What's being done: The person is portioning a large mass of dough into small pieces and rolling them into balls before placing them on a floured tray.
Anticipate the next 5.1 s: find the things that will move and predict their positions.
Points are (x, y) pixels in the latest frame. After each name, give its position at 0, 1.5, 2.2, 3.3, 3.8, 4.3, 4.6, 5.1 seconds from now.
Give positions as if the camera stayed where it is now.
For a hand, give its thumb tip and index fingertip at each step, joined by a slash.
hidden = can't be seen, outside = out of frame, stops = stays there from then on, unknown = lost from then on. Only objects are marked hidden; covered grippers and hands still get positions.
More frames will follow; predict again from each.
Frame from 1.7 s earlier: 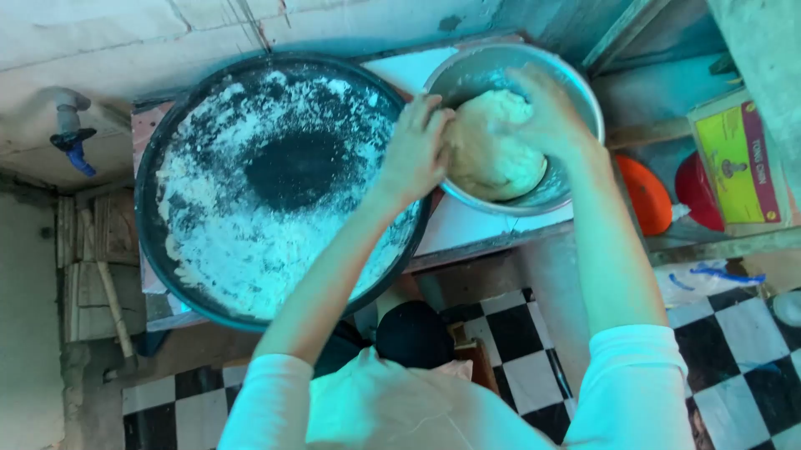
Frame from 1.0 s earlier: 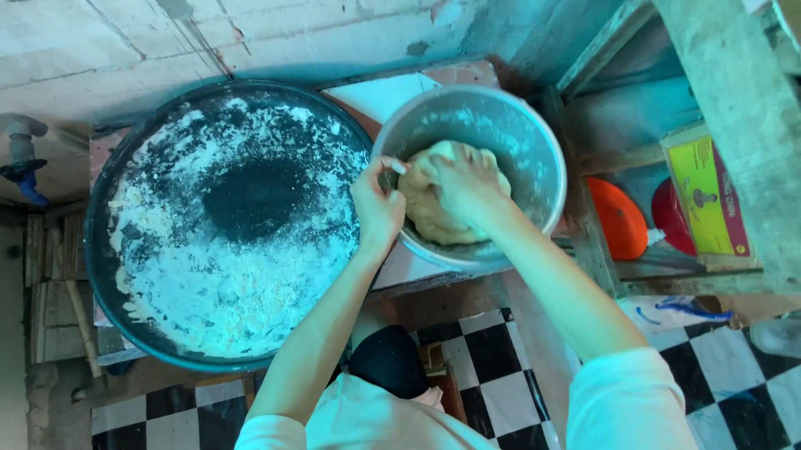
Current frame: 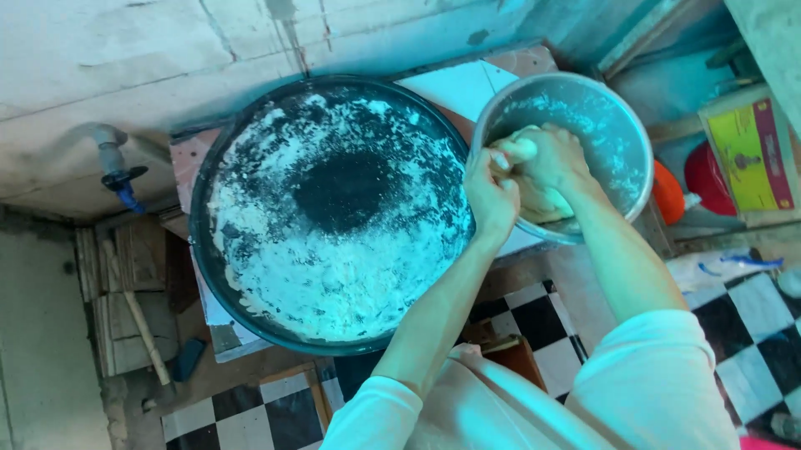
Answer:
large mass of dough: (536, 177) (549, 190) (539, 181) (528, 161) (593, 129) (550, 167) (552, 174) (561, 168)
left hand: (492, 174)/(506, 172) (484, 193)/(501, 173) (484, 184)/(500, 170) (493, 191)/(502, 175) (494, 189)/(513, 174) (493, 191)/(514, 171) (497, 195)/(503, 176) (500, 190)/(502, 175)
right hand: (514, 150)/(516, 147) (614, 127)/(608, 109) (529, 173)/(519, 145) (525, 169)/(529, 112) (588, 127)/(619, 91) (554, 207)/(538, 176) (529, 176)/(523, 114) (555, 150)/(564, 121)

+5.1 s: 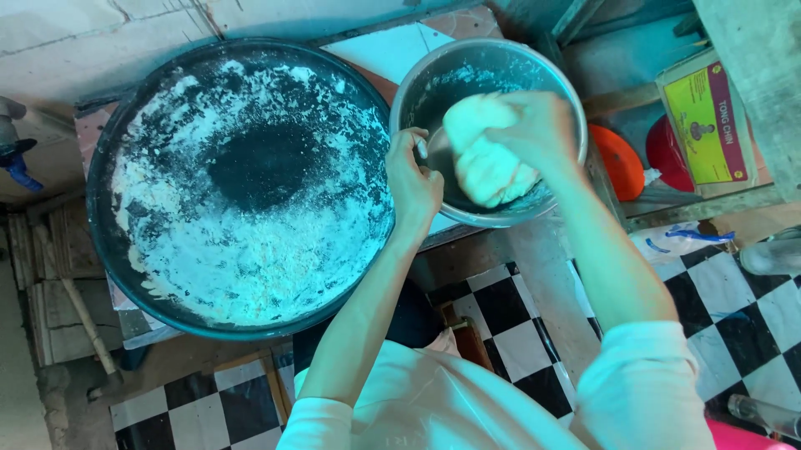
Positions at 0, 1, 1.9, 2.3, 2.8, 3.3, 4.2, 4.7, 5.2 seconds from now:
large mass of dough: (493, 149) (477, 161) (471, 150) (476, 150) (485, 153) (486, 150) (480, 149) (473, 155) (482, 142)
round black floured tray: (247, 188) (247, 188) (247, 188) (247, 188) (247, 188) (247, 188) (247, 188) (247, 188) (269, 184)
small dough ball: hidden hidden hidden hidden hidden (457, 135) (437, 121) hidden hidden
left hand: (426, 174)/(423, 158) (507, 191)/(519, 146) (518, 196)/(514, 140) (447, 197)/(468, 119) (451, 177)/(450, 144) (460, 143)/(464, 122) (430, 81)/(455, 108) (386, 92)/(401, 143) (113, 225)/(101, 260)
right hand: (486, 130)/(495, 98) (558, 115)/(568, 73) (554, 124)/(562, 91) (556, 125)/(563, 86) (463, 164)/(453, 118) (443, 180)/(448, 131) (439, 165)/(447, 126) (479, 124)/(479, 115) (474, 206)/(465, 176)

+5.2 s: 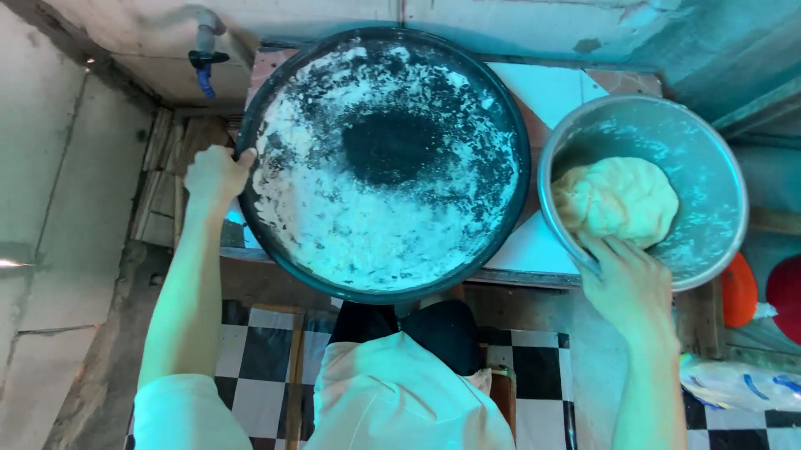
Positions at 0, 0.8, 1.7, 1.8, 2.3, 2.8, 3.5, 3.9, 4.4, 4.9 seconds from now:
left hand: (254, 150)/(232, 174) (584, 195)/(581, 198) (464, 140)/(478, 129) (440, 143)/(457, 151) (392, 226)/(424, 171) (440, 219)/(439, 143) (438, 176)/(436, 122) (405, 159)/(421, 115) (436, 205)/(442, 136) (463, 240)/(448, 158)
right hand: (580, 259)/(582, 228) (592, 227)/(617, 170) (620, 191)/(627, 165) (580, 179)/(578, 162) (467, 151)/(456, 144) (457, 148)/(462, 111) (447, 158)/(454, 96) (433, 188)/(448, 130) (447, 169)/(463, 121) (470, 145)/(482, 108)

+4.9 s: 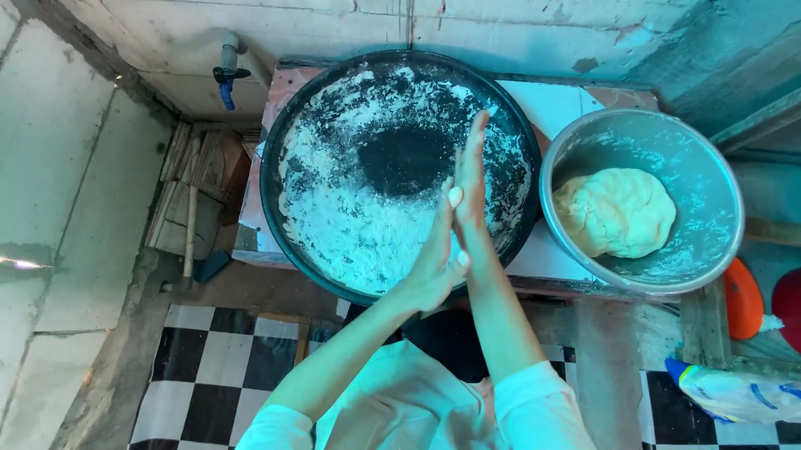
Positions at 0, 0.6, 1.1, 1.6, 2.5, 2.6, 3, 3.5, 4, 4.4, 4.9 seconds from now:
small dough ball: (456, 196) (433, 213) (433, 194) (409, 200) (412, 185) (410, 184) (414, 189) (431, 178) (454, 178) (451, 192) hidden
left hand: (462, 239)/(447, 170) (426, 192)/(431, 195) (432, 190)/(442, 177) (382, 154)/(402, 169) (417, 180)/(429, 173) (410, 178)/(430, 183) (423, 185)/(421, 158) (387, 185)/(407, 175) (412, 195)/(418, 189) (404, 187)/(420, 187) (398, 156)/(429, 135)
right hand: (466, 158)/(476, 126) (459, 174)/(451, 151) (471, 149)/(464, 125) (407, 214)/(416, 188) (445, 195)/(437, 193) (445, 194)/(436, 193) (453, 191)/(439, 188) (405, 189)/(428, 152) (463, 169)/(445, 165) (439, 188)/(439, 170) (408, 181)/(424, 145)

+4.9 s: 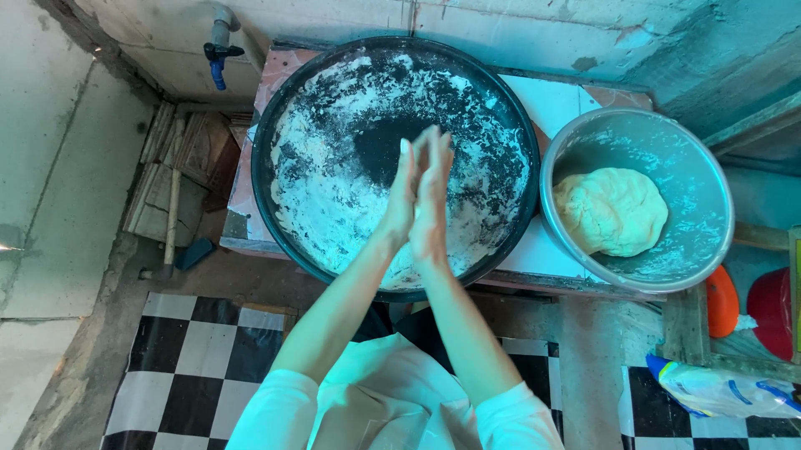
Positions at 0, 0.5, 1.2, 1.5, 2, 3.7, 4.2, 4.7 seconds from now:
metal mixing bowl: (636, 200) (636, 200) (636, 200) (636, 200) (636, 200) (636, 200) (636, 200) (664, 125)
small dough ball: hidden hidden (379, 121) (386, 105) (410, 131) (426, 186) (306, 136) (264, 170)
left hand: (405, 143)/(436, 123) (431, 158)/(438, 128) (358, 80)/(374, 77) (359, 83)/(370, 83) (387, 102)/(401, 91) (444, 209)/(443, 169) (322, 138)/(318, 124) (283, 168)/(264, 165)
right hand: (417, 169)/(431, 134) (419, 185)/(437, 107) (405, 169)/(414, 125) (381, 149)/(417, 106) (449, 109)/(481, 84) (454, 169)/(458, 116) (563, 210)/(591, 192) (589, 167)/(593, 158)

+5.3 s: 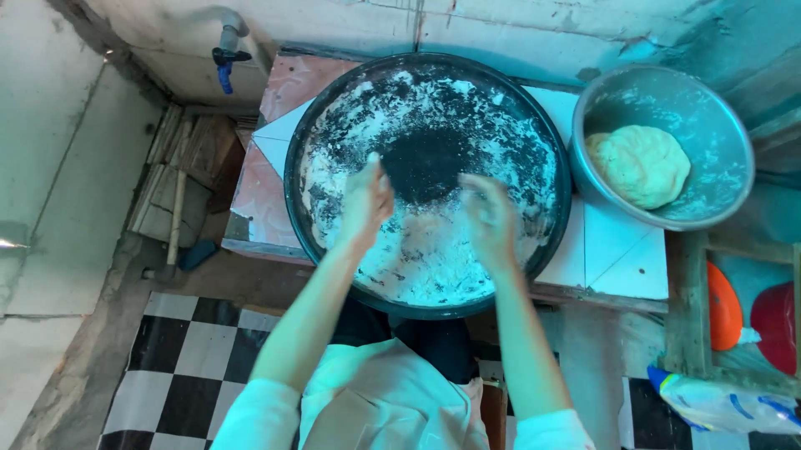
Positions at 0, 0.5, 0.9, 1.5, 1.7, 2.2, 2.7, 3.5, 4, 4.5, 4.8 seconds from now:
small dough ball: (374, 181) (464, 183) (452, 214) (453, 211) (454, 210) (455, 207) (432, 184) (452, 212) (399, 164) (405, 175) (398, 175)
left hand: (374, 153)/(385, 177) (424, 174)/(428, 162) (430, 183)/(434, 178) (461, 159)/(462, 125) (463, 193)/(470, 159) (460, 201)/(476, 175) (423, 183)/(434, 160) (457, 223)/(468, 193) (406, 171)/(409, 154) (419, 170)/(419, 161) (405, 166)/(412, 162)
right hand: (467, 191)/(465, 173) (459, 183)/(452, 171) (459, 186)/(452, 192) (446, 202)/(465, 142) (462, 174)/(483, 101) (513, 155)/(535, 116) (428, 204)/(445, 179) (467, 207)/(461, 203) (560, 192)/(565, 183) (631, 150)/(625, 147) (640, 158)/(638, 141)

